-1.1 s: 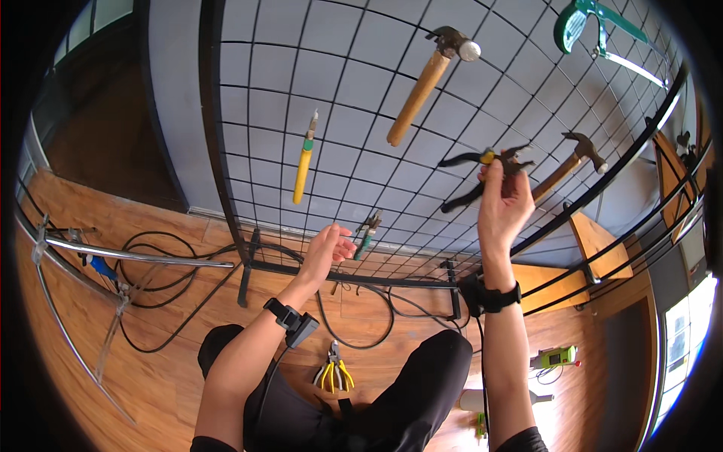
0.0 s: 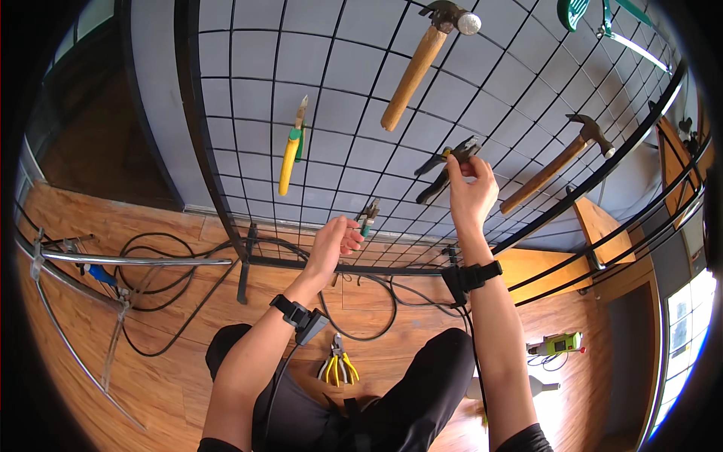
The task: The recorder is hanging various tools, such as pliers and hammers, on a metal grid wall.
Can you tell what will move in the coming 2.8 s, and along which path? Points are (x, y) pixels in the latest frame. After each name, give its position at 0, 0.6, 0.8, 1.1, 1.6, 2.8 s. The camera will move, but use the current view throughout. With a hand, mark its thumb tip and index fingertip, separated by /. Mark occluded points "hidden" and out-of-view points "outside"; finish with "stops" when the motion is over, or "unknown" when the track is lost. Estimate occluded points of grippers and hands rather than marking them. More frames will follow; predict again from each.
left hand: (342, 216)/(357, 228) (372, 279)/(370, 275) (374, 305)/(371, 295) (378, 291)/(373, 281) (369, 251)/(368, 232) (358, 283)/(351, 270)
right hand: (454, 160)/(462, 165) (356, 347)/(352, 332) (356, 349)/(352, 335) (356, 320)/(357, 315) (367, 229)/(375, 221) (350, 360)/(350, 356)

